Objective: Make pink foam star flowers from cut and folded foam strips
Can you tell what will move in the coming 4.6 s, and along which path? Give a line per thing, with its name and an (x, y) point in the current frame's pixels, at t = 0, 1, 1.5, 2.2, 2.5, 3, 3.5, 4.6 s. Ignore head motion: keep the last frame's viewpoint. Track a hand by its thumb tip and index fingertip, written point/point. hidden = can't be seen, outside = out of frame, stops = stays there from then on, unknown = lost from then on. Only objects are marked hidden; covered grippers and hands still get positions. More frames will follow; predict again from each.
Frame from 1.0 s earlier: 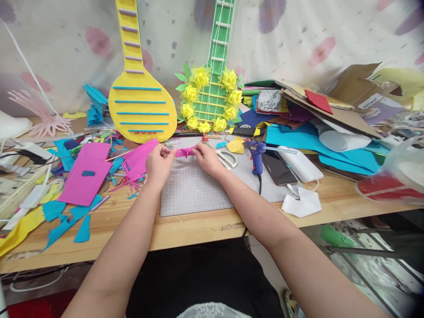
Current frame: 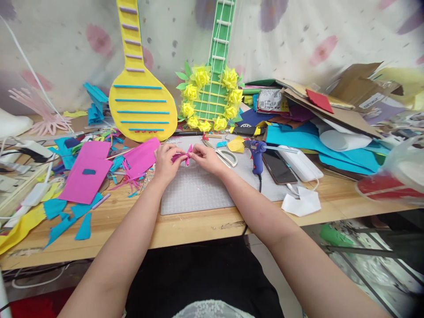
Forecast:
pink foam star flower: (187, 155) (186, 158) (189, 150) (186, 147) stops
right hand: (188, 154)/(193, 158) (187, 154)/(190, 157) (192, 147)/(193, 152) (189, 149)/(188, 152) stops

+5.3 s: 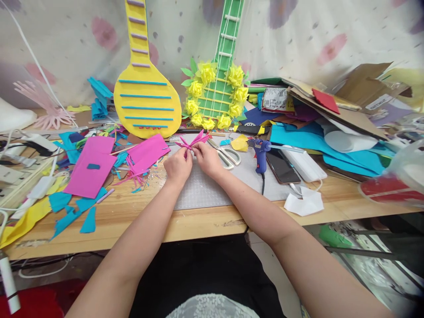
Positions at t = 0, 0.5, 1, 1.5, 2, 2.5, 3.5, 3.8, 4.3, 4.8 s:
pink foam star flower: (189, 145) (190, 144) (190, 147) (191, 149) (191, 153) (191, 155) (190, 154) (189, 153) (189, 149) (188, 147)

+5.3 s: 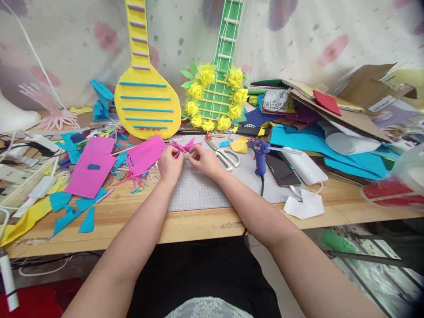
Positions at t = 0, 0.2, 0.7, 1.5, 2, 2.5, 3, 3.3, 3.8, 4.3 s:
pink foam star flower: (185, 148) (185, 147) (185, 148) (184, 147) (174, 144) (187, 152) (197, 145) (193, 148) stops
thin wooden stick: (187, 155) (187, 155) (186, 155) (187, 156) (189, 158) (194, 150) (196, 141) (196, 143) stops
left hand: (180, 152)/(180, 154) (182, 151)/(180, 154) (182, 151)/(180, 154) (180, 150)/(179, 153) (169, 147)/(169, 149) (181, 152)/(185, 150) (177, 153)/(180, 145) (199, 159)/(193, 153) (186, 156)/(185, 150) (187, 156)/(185, 150)
right hand: (188, 158)/(188, 154) (187, 159)/(186, 156) (187, 163)/(184, 155) (189, 160)/(189, 161) (199, 165)/(198, 166) (197, 155)/(201, 157) (203, 151)/(204, 154) (199, 151)/(200, 154) (201, 150)/(202, 152) (203, 151)/(201, 148)

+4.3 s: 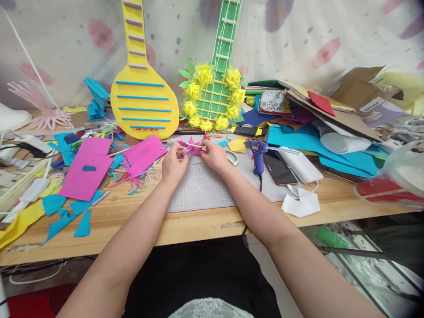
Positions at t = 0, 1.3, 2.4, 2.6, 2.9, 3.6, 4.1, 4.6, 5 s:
pink foam star flower: (191, 148) (189, 146) (191, 146) (191, 146) (190, 147) (189, 151) (188, 153) stops
thin wooden stick: (194, 146) (191, 153) (191, 154) (191, 154) (191, 155) (193, 153) (192, 153) (192, 152) (187, 152)
left hand: (186, 156)/(184, 150) (186, 155)/(190, 149) (187, 156)/(191, 147) (186, 156)/(192, 147) (186, 155)/(191, 145) (186, 155)/(189, 149) (186, 158)/(187, 147) (188, 157)/(187, 147) (188, 155)/(184, 146)
right hand: (202, 151)/(199, 149) (194, 155)/(186, 151) (196, 153)/(190, 150) (196, 153)/(190, 150) (195, 153)/(189, 150) (194, 153)/(191, 154) (193, 153)/(191, 154) (192, 154)/(192, 157) (201, 140)/(202, 147)

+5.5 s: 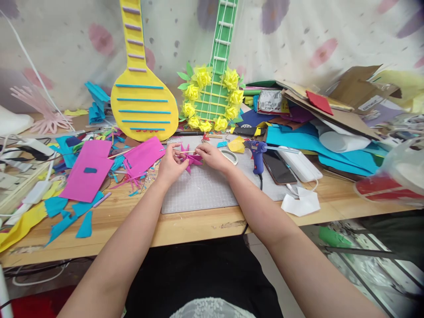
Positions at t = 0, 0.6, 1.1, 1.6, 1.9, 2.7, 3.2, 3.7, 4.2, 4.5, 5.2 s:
left hand: (188, 160)/(181, 146) (192, 161)/(187, 151) (189, 159)/(186, 154) (188, 159)/(186, 155) (185, 157)/(181, 156) (185, 155)/(182, 156) (185, 157)/(183, 160) (183, 152)/(183, 159) (187, 158)/(184, 158) stops
right hand: (196, 150)/(194, 156) (196, 155)/(195, 159) (195, 156)/(194, 160) (190, 159)/(191, 155) (190, 157)/(188, 157) (193, 156)/(191, 157) (188, 158)/(188, 159) stops

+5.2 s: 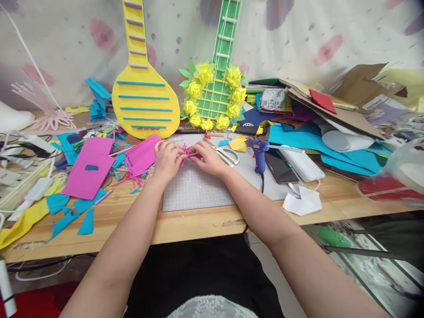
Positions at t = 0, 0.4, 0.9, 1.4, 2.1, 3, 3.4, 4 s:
right hand: (191, 157)/(189, 156) (189, 158)/(190, 158) (191, 156)/(191, 157) (191, 157)/(191, 158) (190, 157)/(190, 157) (195, 147)/(195, 150) (196, 146)/(195, 148) (192, 151)/(189, 153)

